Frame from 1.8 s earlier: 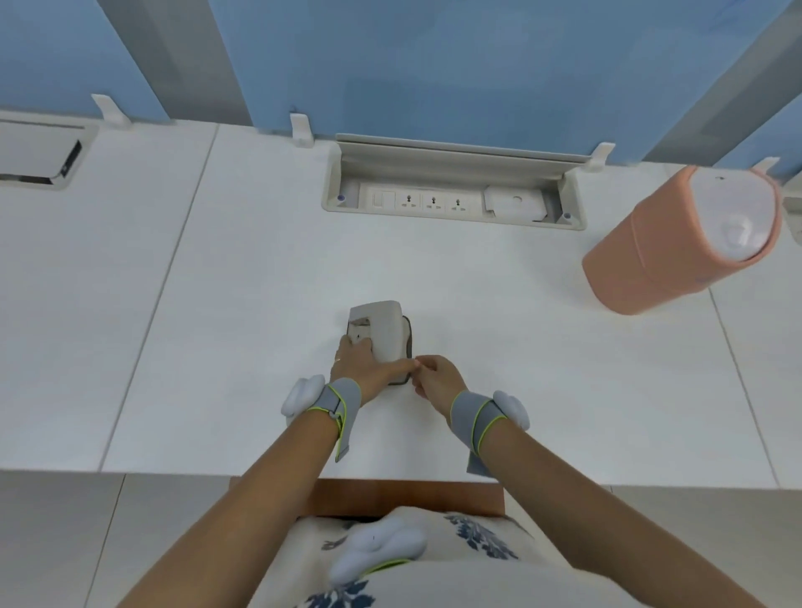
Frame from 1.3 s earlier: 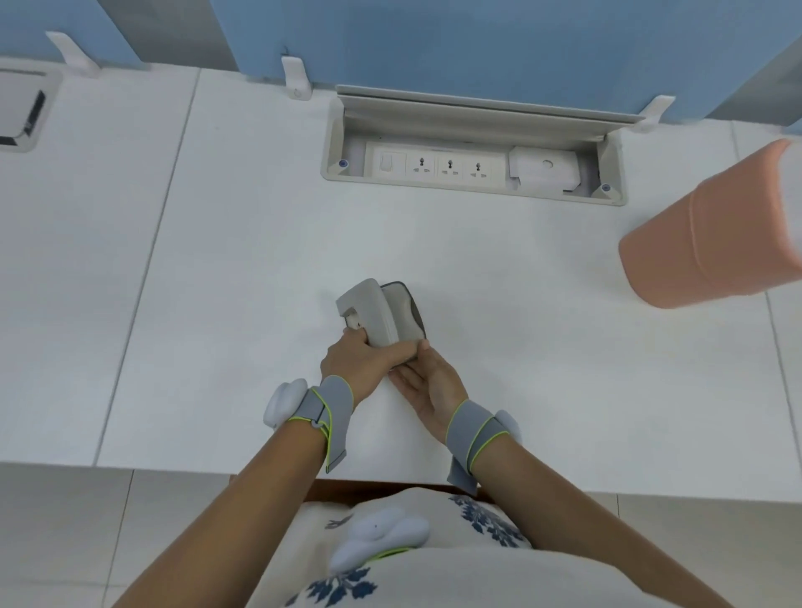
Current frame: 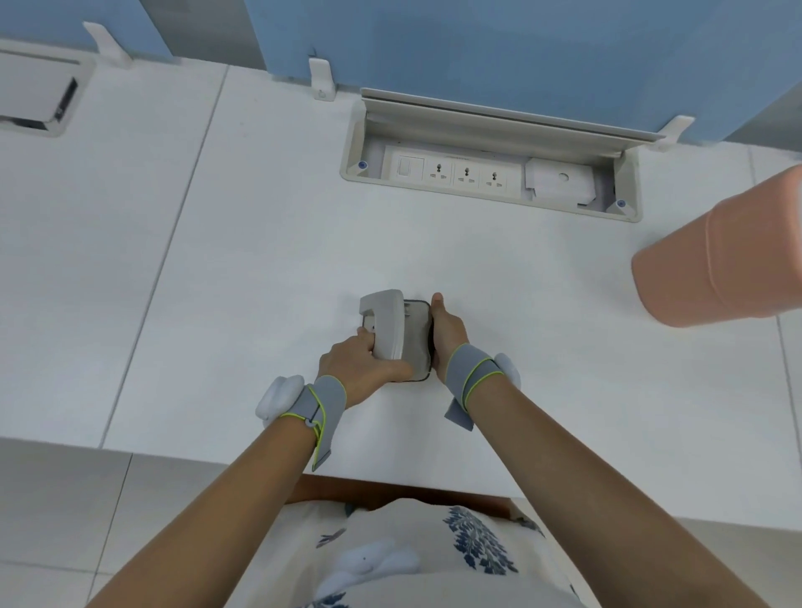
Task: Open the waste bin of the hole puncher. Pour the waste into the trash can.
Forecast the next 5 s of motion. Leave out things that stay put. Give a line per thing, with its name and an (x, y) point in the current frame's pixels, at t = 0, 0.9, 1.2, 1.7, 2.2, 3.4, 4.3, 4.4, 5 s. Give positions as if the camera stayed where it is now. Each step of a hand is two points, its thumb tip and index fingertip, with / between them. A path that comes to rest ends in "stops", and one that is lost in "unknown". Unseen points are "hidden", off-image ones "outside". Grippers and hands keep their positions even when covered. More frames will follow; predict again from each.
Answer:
grey hole puncher: (392, 335) (364, 342) (341, 339) (348, 335) (336, 332) stops
dark translucent waste tray: (420, 340) (414, 354) (417, 358) (420, 362) (478, 355) outside outside outside outside
left hand: (410, 369)/(390, 349) (336, 365)/(355, 342) (304, 352)/(315, 331) (305, 335)/(295, 315) (424, 312)/(415, 303) outside outside/(793, 170) stops
right hand: (431, 296)/(410, 318) (451, 314)/(434, 328) (456, 320)/(438, 335) (467, 326)/(443, 339) (545, 320)/(510, 343) outside outside outside outside

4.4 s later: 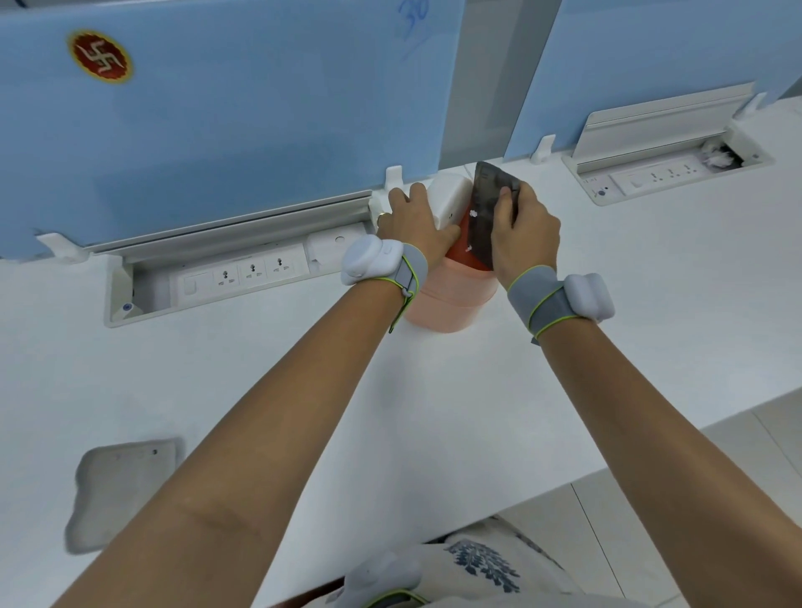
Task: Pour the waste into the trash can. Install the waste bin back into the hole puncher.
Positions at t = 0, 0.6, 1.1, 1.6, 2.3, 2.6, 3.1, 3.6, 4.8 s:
dark translucent waste tray: (491, 213) (494, 201) (491, 203) (504, 234) (495, 227) (505, 218) (500, 221) (387, 277) (132, 519)
white trash can swing lid: (445, 199) (447, 199) (445, 200) (443, 220) (439, 216) (451, 217) stops
left hand: (454, 227)/(418, 196) (453, 228)/(417, 199) (452, 228)/(418, 195) (423, 201)/(416, 189) (424, 177)/(442, 186) (422, 176)/(439, 181) (418, 181)/(417, 184) (317, 281)/(320, 275) (63, 498)/(88, 485)
right hand: (513, 184)/(507, 182) (503, 216)/(503, 189) (507, 218)/(507, 199) (518, 230)/(528, 227) (513, 229)/(518, 224) (521, 218)/(525, 213) (513, 218)/(515, 211) (403, 255)/(405, 247) (196, 476)/(238, 430)

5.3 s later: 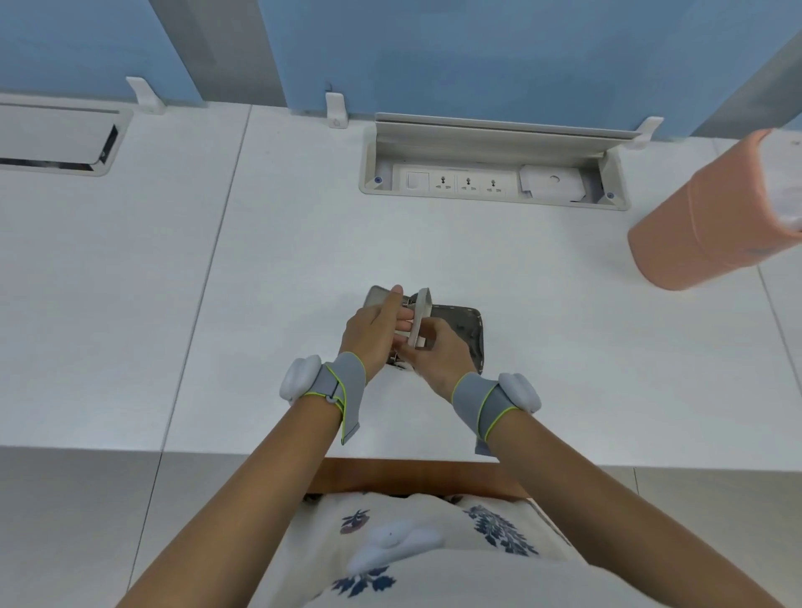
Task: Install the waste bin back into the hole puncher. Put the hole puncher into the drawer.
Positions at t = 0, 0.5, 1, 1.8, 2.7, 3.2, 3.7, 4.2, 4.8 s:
grey hole puncher: (403, 320) (447, 331) (456, 329) (461, 386) outside outside outside outside outside
white drawer with wooden front: hidden hidden hidden hidden (414, 523) (408, 565) (403, 607) outside outside
left hand: (398, 287)/(419, 315) (360, 273)/(372, 266) (444, 341)/(418, 310) (441, 372)/(460, 354) (376, 522)/(398, 521) unknown
right hand: (397, 343)/(413, 321) (466, 349)/(456, 336) (488, 342)/(479, 316) (463, 394)/(468, 352) (476, 582)/(470, 523) unknown

